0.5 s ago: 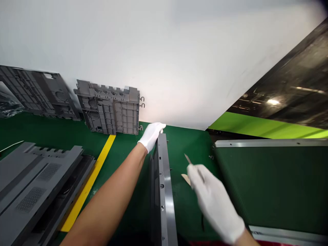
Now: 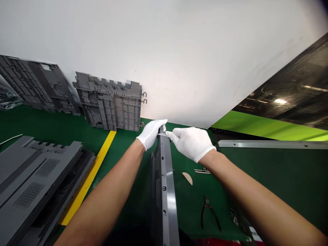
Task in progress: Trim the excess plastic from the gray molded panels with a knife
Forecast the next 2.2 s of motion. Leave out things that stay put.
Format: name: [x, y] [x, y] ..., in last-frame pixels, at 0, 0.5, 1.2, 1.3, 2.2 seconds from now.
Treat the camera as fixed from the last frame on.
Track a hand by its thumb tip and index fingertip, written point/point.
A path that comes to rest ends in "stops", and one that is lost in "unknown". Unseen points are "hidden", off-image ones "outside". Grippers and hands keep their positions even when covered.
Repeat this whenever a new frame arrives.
right hand: [168, 132]/[177, 141] [169, 135]/[180, 142] [170, 136]/[181, 143] [170, 137]/[182, 144] [174, 136]/[183, 147]

